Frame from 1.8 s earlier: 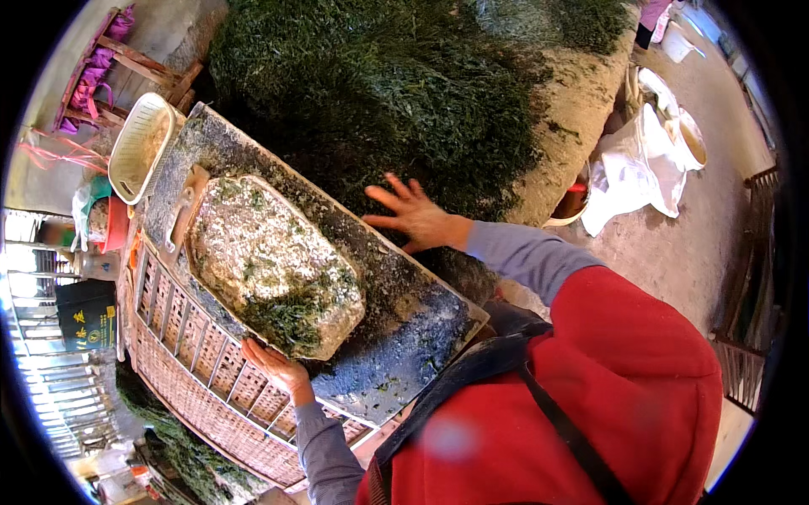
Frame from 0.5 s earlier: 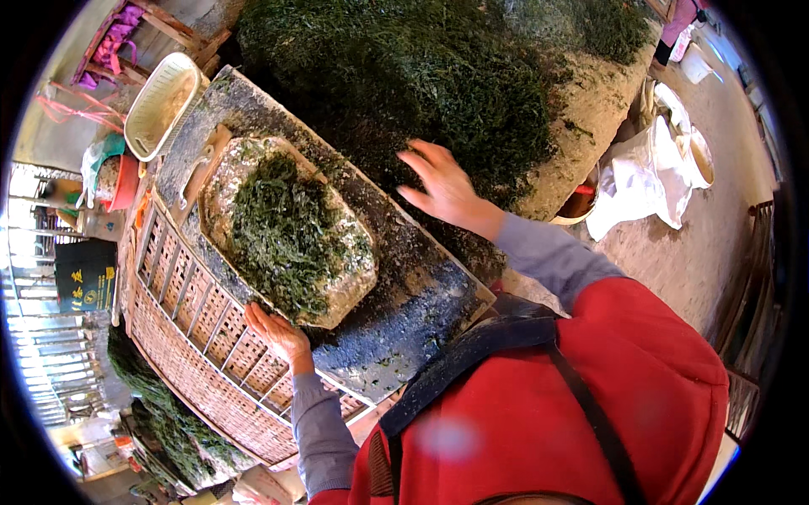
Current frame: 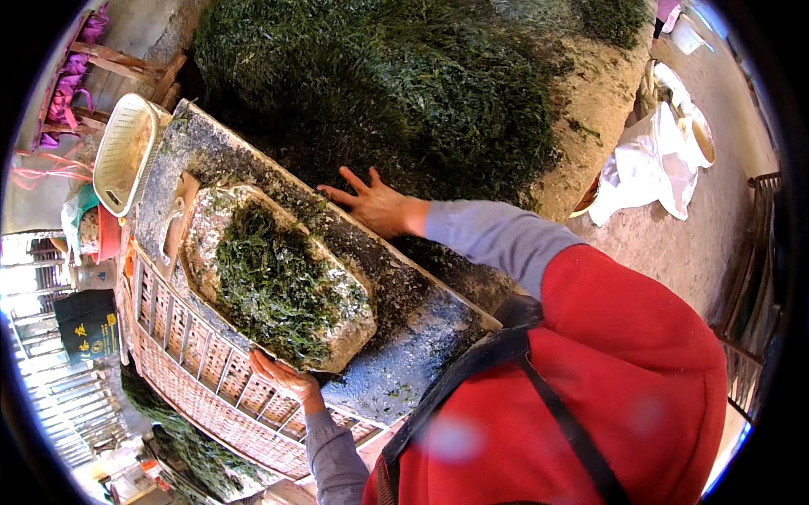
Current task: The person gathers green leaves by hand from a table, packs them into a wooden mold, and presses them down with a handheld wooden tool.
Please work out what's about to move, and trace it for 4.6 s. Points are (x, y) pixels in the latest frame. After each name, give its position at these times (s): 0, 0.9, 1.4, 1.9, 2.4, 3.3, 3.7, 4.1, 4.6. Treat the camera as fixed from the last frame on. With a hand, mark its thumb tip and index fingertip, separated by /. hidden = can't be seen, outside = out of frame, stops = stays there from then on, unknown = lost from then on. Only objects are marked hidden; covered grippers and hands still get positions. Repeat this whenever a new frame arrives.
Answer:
handful of green leaves: hidden (269, 244) (235, 232) hidden hidden hidden hidden hidden hidden
left hand: (277, 361)/(256, 349) (278, 354)/(256, 347) (280, 353)/(257, 345) (276, 352)/(255, 343) (275, 359)/(255, 348) (278, 353)/(257, 346) (296, 339)/(252, 326) (260, 285)/(231, 264) (269, 303)/(219, 294)
right hand: (373, 226)/(348, 220) (262, 274)/(256, 232) (231, 278)/(219, 262) (376, 205)/(373, 186) (380, 232)/(360, 225) (367, 228)/(364, 213) (283, 312)/(258, 279) (453, 266)/(444, 221) (367, 247)/(357, 240)

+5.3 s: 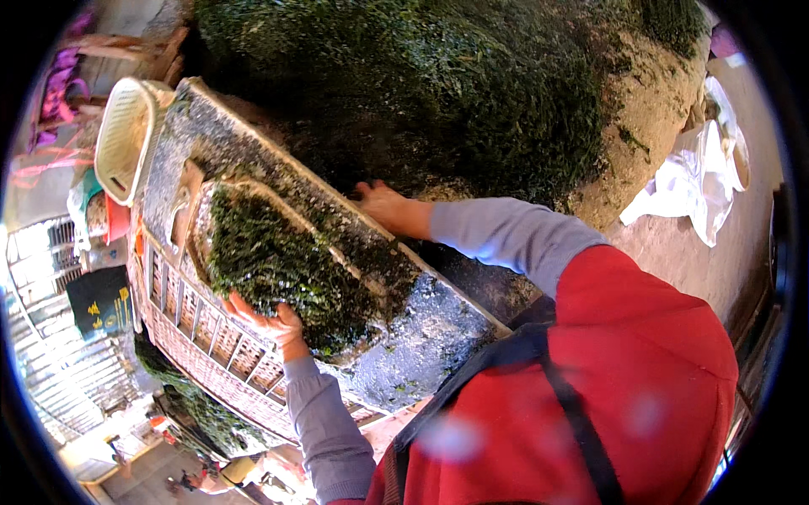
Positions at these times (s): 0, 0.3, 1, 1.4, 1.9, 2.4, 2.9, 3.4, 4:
left hand: (286, 301)/(233, 291) (280, 282)/(231, 275) (183, 254)/(180, 234) (244, 250)/(214, 242) (241, 265)/(209, 259) (242, 255)/(208, 249) (247, 283)/(215, 263) (332, 296)/(312, 271) (321, 299)/(300, 274)
right hand: (373, 223)/(348, 208) (411, 220)/(398, 204) (224, 289)/(225, 228) (354, 262)/(336, 225) (394, 224)/(378, 203) (398, 209)/(386, 182) (409, 252)/(393, 218) (453, 244)/(451, 210) (400, 191)/(395, 164)

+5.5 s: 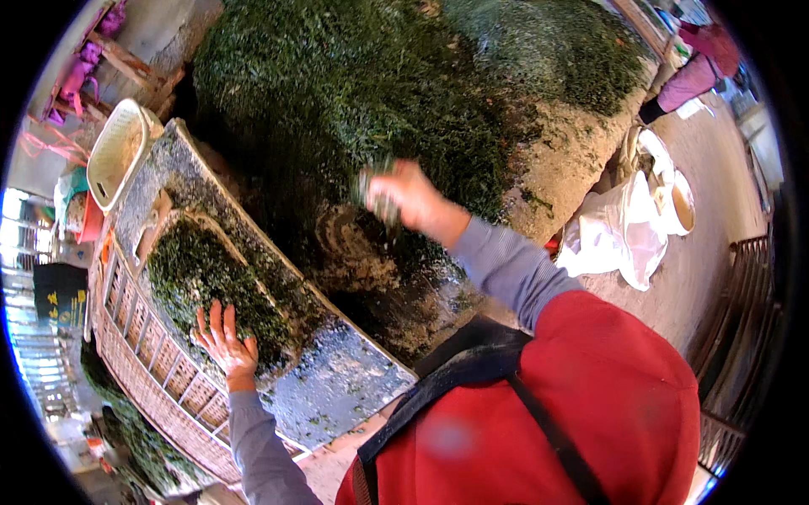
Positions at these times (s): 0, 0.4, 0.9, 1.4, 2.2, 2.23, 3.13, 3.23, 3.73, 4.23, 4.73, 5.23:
handful of green leaves: (377, 192) (370, 136) hidden hidden hidden hidden hidden hidden hidden hidden hidden hidden
clump of green leaves: hidden hidden hidden hidden (377, 169) (370, 163) (396, 167) (391, 167) hidden hidden hidden hidden
left hand: (248, 328)/(229, 303) (247, 328)/(229, 303) (252, 330)/(231, 305) (252, 326)/(231, 303) (379, 214)/(354, 173) (366, 217)/(342, 171) (392, 188)/(383, 168) (386, 194)/(382, 173) (323, 165)/(278, 153) (390, 195)/(382, 170) (469, 279)/(463, 233) (384, 133)/(379, 123)
right hand: (371, 190)/(368, 176) (396, 181)/(383, 152) (344, 271)/(326, 257) (340, 118)/(338, 86) (375, 139)/(372, 115) (364, 127)/(362, 102) (432, 189)/(419, 164) (421, 182)/(411, 153) (376, 112)/(388, 86) (424, 120)/(417, 102) (489, 254)/(470, 201) (409, 115)/(424, 112)

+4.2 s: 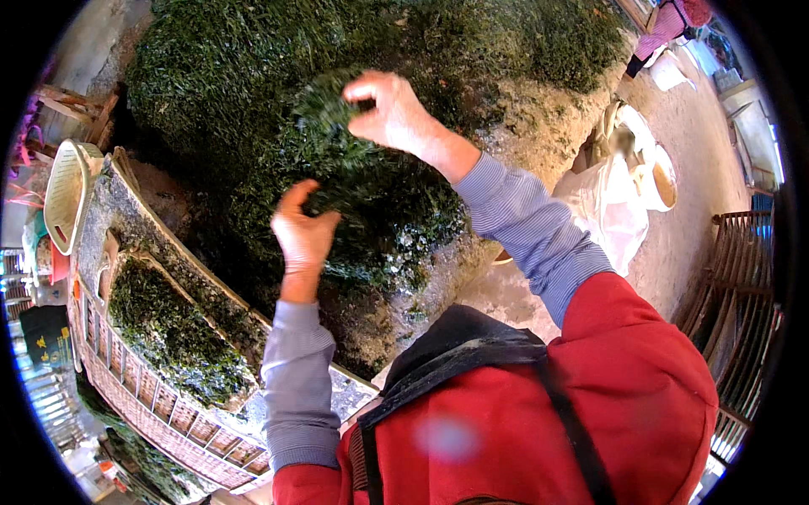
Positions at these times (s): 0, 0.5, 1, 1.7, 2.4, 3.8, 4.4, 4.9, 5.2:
clump of green leaves: (331, 120) (325, 122) (319, 124) (338, 186) (299, 187) hidden (308, 170) hidden hidden
left hand: (328, 208)/(316, 182) (423, 289)/(413, 242) (308, 146)/(301, 135) (321, 216)/(311, 199) (310, 220)/(284, 197) (343, 202)/(286, 168) (278, 216)/(260, 187) (370, 264)/(351, 241) (354, 264)/(348, 258)
right hand: (357, 121)/(347, 101) (444, 261)/(416, 209) (332, 123)/(356, 112) (369, 194)/(367, 143) (347, 191)/(339, 167) (383, 145)/(384, 84) (337, 153)/(332, 104) (381, 254)/(367, 234) (304, 196)/(315, 189)

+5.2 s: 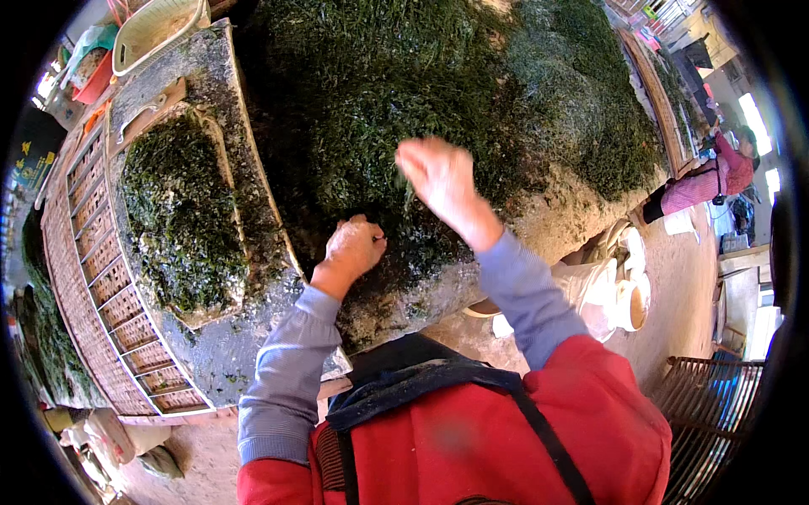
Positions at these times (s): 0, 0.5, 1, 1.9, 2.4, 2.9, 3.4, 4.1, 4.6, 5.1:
bundle of long green leaves: hidden (388, 165) (385, 143) (390, 30) (376, 103) (290, 153) (354, 76) (334, 187) (326, 225) (291, 182)
left hand: (383, 244)/(378, 238) (402, 310)/(401, 293) (374, 301)/(379, 280) (443, 70)/(442, 60) outside/(399, 4) (272, 35)/(288, 39) outside (329, 101)/(360, 125) (306, 152)/(337, 154) (232, 107)/(292, 86)
right hand: (398, 158)/(408, 158) (400, 166)/(391, 165) (413, 88)/(397, 81) outside (417, 182)/(417, 172) (462, 92)/(439, 72) unknown

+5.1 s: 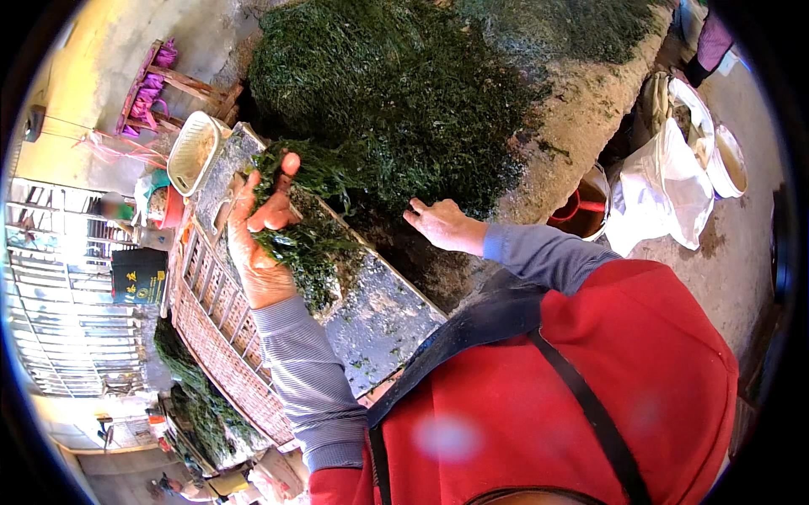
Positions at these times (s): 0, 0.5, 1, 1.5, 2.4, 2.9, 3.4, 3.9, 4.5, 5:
bundle of long green leaves: (298, 196) (304, 195) (338, 207) (339, 280) (189, 241) (206, 240) (198, 264) (199, 255) (201, 248) (199, 258)
small tuft of green leaves: hidden hidden hidden hidden hidden hidden hidden hidden (231, 206) (179, 263)
left hand: (244, 179)/(271, 152) (241, 179)/(266, 158) (310, 189)/(352, 176) (323, 312)/(332, 293) (184, 266)/(184, 263) (199, 268)/(199, 268) (186, 293)/(186, 284) (198, 274)/(196, 270) stops
right hand: (421, 224)/(407, 209) (412, 241)/(397, 227) (400, 252)/(390, 260) (354, 214)/(351, 225) (188, 195)/(187, 192) (201, 194)/(206, 190) (200, 251)/(206, 239) (197, 253)/(197, 249) (215, 196)/(218, 188) (176, 259)/(174, 251)

